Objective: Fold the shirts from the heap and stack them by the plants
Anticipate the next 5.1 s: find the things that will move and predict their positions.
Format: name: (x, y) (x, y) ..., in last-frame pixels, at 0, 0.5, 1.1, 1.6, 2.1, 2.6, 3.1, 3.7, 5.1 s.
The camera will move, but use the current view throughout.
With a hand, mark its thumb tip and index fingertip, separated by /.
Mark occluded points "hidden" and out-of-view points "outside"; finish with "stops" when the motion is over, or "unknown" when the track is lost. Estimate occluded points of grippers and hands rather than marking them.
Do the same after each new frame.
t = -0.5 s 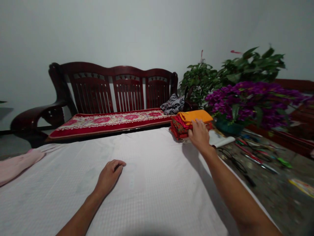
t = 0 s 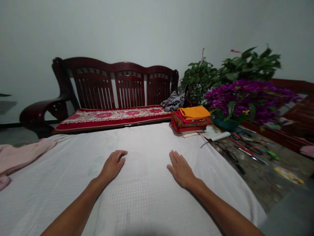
magenta printed T-shirt: hidden outside outside outside outside (60, 202) (68, 194) (121, 163) (114, 130)
left hand: (124, 158)/(127, 154) (73, 168)/(66, 162) (73, 173)/(78, 164) outside outside (81, 169)/(86, 160) (76, 158)/(73, 156) (97, 149)/(96, 141) (56, 137)/(57, 135)

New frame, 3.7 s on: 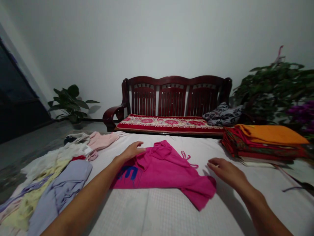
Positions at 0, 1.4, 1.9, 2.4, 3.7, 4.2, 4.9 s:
magenta printed T-shirt: (164, 170) (172, 138) (169, 171) (168, 171) (167, 162) (168, 163) (168, 168)
left hand: (145, 150)/(144, 143) (129, 134)/(129, 132) (134, 151)/(135, 154) (138, 143)/(137, 145) (140, 166)/(141, 166) (135, 124)/(133, 122) (136, 170)/(132, 170)
right hand: (207, 162)/(205, 164) (208, 133)/(210, 129) (212, 157)/(209, 156) unknown

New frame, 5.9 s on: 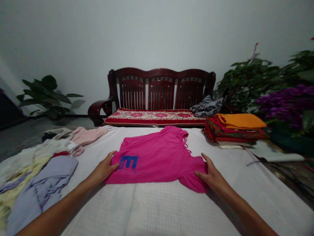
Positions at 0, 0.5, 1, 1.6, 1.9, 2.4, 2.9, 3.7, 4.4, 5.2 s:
left hand: (121, 162)/(118, 151) (118, 153)/(118, 146) (129, 141)/(130, 142) (129, 137)/(132, 137) (132, 125)/(131, 128) (141, 137)/(141, 133) (129, 142)/(129, 137) (151, 167)/(153, 163) (181, 178)/(186, 180) (198, 194)/(198, 192)
right hand: (194, 170)/(199, 153) (204, 160)/(203, 158) (183, 130)/(185, 131) (186, 133)/(187, 130) (187, 134)/(188, 130) (168, 143)/(168, 136) (182, 151)/(180, 145) (205, 164)/(206, 158) (209, 174)/(202, 162) (204, 160)/(202, 156)

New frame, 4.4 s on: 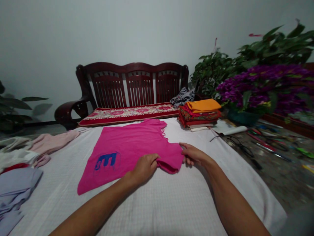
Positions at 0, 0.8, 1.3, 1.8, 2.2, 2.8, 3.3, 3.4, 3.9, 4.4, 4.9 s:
magenta printed T-shirt: (133, 149) (132, 151) (133, 150) (132, 150) (131, 151) (131, 151) (133, 148) (136, 149) (139, 152) (139, 155) (137, 155)
left hand: (156, 162)/(161, 164) (171, 172)/(171, 171) (168, 177)/(172, 178) (164, 173)/(162, 168) (157, 168)/(162, 168) (165, 168)/(163, 172) (145, 151)/(147, 145) (139, 149)/(138, 141) (112, 140)/(107, 136) (119, 134)/(118, 129) (118, 134)/(116, 129)
right hand: (180, 154)/(176, 146) (177, 143)/(176, 140) (178, 144)/(177, 141) (180, 156)/(183, 157) (185, 172)/(182, 168) (182, 160)/(180, 163) (159, 156)/(158, 146) (156, 160)/(155, 148) (168, 137)/(166, 139) (156, 127)/(155, 126) (158, 119)/(159, 120)

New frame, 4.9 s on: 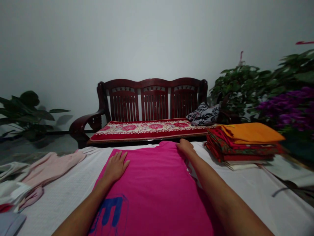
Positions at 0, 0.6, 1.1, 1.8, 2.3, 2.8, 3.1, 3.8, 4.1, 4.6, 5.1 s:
magenta printed T-shirt: (150, 193) (153, 196) (151, 194) (148, 191) (143, 130) (145, 190) (145, 199) (147, 192) stops
left hand: (128, 161)/(126, 153) (128, 160)/(126, 153) (120, 156)/(118, 151) (115, 145)/(111, 146) (80, 123)/(78, 117) outside/(82, 231) outside (123, 145)/(119, 149) (127, 148)/(123, 150) (120, 147)/(117, 143) (119, 152)/(123, 149)
right hand: (178, 143)/(179, 145) (182, 157)/(176, 157) (179, 143)/(178, 145) (185, 137)/(184, 138) (209, 106)/(211, 102) (218, 223)/(216, 224) outside (184, 145)/(186, 152) (179, 155)/(182, 154) (179, 150)/(178, 144) (185, 148)/(182, 142)

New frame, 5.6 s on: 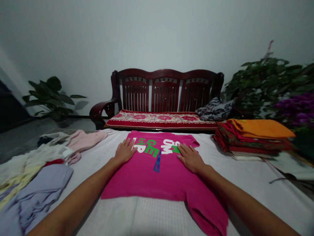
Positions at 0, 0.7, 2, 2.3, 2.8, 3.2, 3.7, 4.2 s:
left hand: (136, 147)/(134, 140) (126, 194)/(130, 185) (142, 202)/(143, 203) (188, 228)/(192, 217) (191, 207)/(188, 211) (183, 212)/(189, 202) (201, 208)/(205, 204) (196, 211)/(194, 206)
right hand: (178, 156)/(177, 147) (198, 222)/(186, 198) unknown

